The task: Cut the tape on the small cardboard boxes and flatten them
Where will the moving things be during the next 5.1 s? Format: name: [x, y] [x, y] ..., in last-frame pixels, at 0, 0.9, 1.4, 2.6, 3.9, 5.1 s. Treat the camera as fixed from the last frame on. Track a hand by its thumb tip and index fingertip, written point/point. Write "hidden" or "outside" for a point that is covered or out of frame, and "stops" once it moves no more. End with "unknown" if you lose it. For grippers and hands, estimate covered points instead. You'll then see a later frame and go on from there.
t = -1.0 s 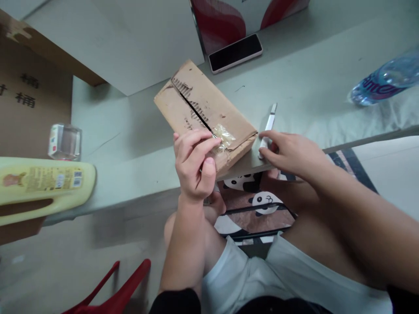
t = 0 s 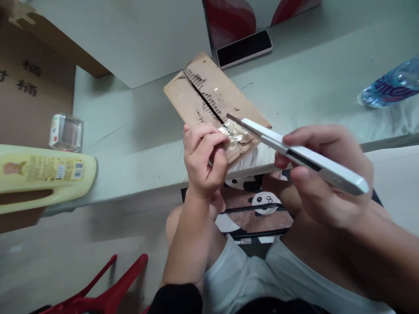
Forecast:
small taped cardboard box: [215, 106] [215, 109] [214, 110] [214, 110] [221, 112] [223, 108]
white utility knife: [298, 154] [268, 173] [266, 175] [305, 194] hidden hidden
left hand: [221, 148]/[230, 145] [223, 148]/[230, 144] [223, 147]/[230, 147] [235, 157]/[215, 132] [168, 141]/[173, 154] [163, 138]/[172, 139]
right hand: [287, 175]/[283, 148] [262, 180]/[241, 167] [255, 178]/[240, 169] [294, 210]/[274, 185] [248, 154]/[244, 127] [251, 142]/[254, 131]

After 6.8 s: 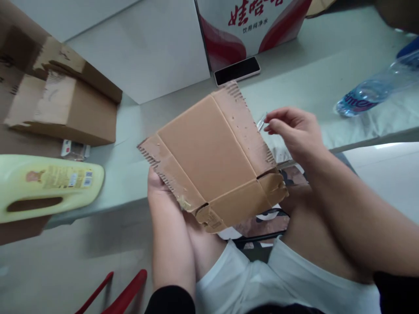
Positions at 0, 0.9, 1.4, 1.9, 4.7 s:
small taped cardboard box: [211, 157] [228, 157] [221, 151] [227, 154] hidden
left hand: [164, 151]/[179, 142] [190, 144]/[192, 150] [180, 141]/[188, 151] [178, 137]/[189, 144] [125, 158]/[129, 162]
right hand: [269, 122]/[266, 119] [254, 135]/[255, 127] [255, 135]/[254, 135] [258, 133]/[256, 129] [235, 46]/[228, 42]

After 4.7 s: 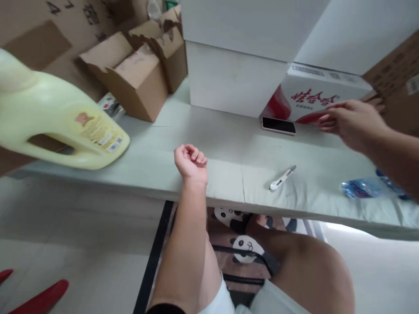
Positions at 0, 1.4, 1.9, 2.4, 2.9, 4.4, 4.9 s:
small taped cardboard box: [131, 78] [234, 163] [223, 171] [228, 174] [233, 171] [214, 163] [214, 161]
left hand: [184, 145]/[190, 151] [166, 137]/[183, 133] [221, 144]/[220, 132] [223, 154]/[230, 141] [221, 155]/[231, 147] [236, 156]/[235, 148] [236, 155]/[236, 147]
right hand: [309, 116]/[309, 112] [282, 180]/[276, 170] [288, 182]/[287, 166] [296, 192]/[294, 162] [299, 192]/[304, 158] [289, 175]/[275, 166] [278, 183]/[277, 180]

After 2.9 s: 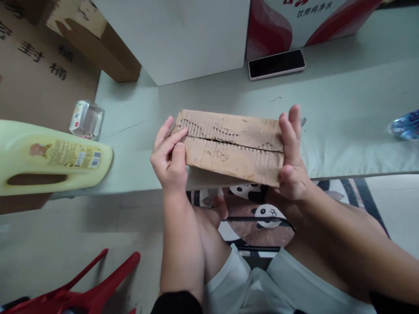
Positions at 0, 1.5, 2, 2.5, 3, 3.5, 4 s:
white utility knife: [292, 133] [292, 133] [281, 144] [291, 130] [340, 144] [329, 182] [295, 192]
small taped cardboard box: [230, 147] [218, 146] [216, 145] [218, 145] [219, 145] [221, 144] [214, 140]
left hand: [179, 144]/[187, 130] [194, 142]/[195, 129] [194, 140]/[196, 128] [194, 140]/[195, 128] [192, 137]/[195, 128] [195, 143]/[196, 129] [197, 140]/[198, 129]
right hand: [281, 173]/[283, 118] [275, 146]/[260, 135] [275, 153]/[277, 147] [301, 147]/[285, 132] [312, 157]/[326, 133] [327, 189]/[313, 175] [276, 191]/[274, 195]

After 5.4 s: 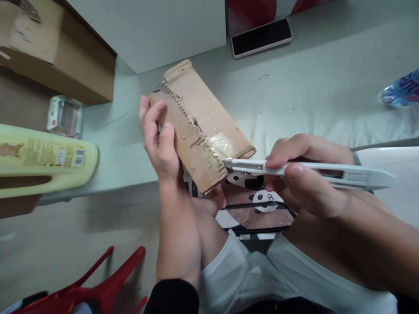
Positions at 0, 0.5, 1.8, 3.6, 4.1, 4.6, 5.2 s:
white utility knife: [308, 173] [291, 127] [259, 118] stops
small taped cardboard box: [200, 126] [187, 109] [196, 101] [214, 131] [195, 121] [228, 144] [229, 141]
left hand: [164, 125]/[163, 104] [176, 142]/[148, 112] unknown
right hand: [280, 174]/[273, 175] [266, 149]/[260, 128] [235, 147]/[235, 122] [280, 120]/[280, 122] [282, 109]/[272, 113] [277, 116]/[266, 122] [264, 117]/[285, 73]

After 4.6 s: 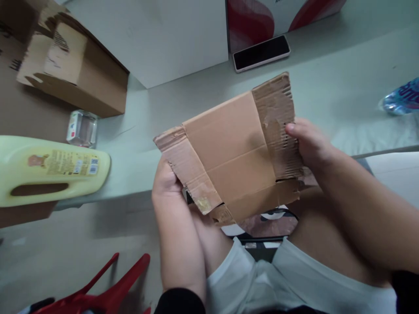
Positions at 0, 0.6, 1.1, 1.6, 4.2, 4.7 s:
left hand: [188, 139]/[194, 145] [205, 149]/[202, 142] [209, 150]/[207, 141] [207, 149]/[205, 140] [132, 144]/[137, 148] [109, 160]/[110, 165]
right hand: [279, 127]/[269, 132] [266, 127]/[285, 86] unknown

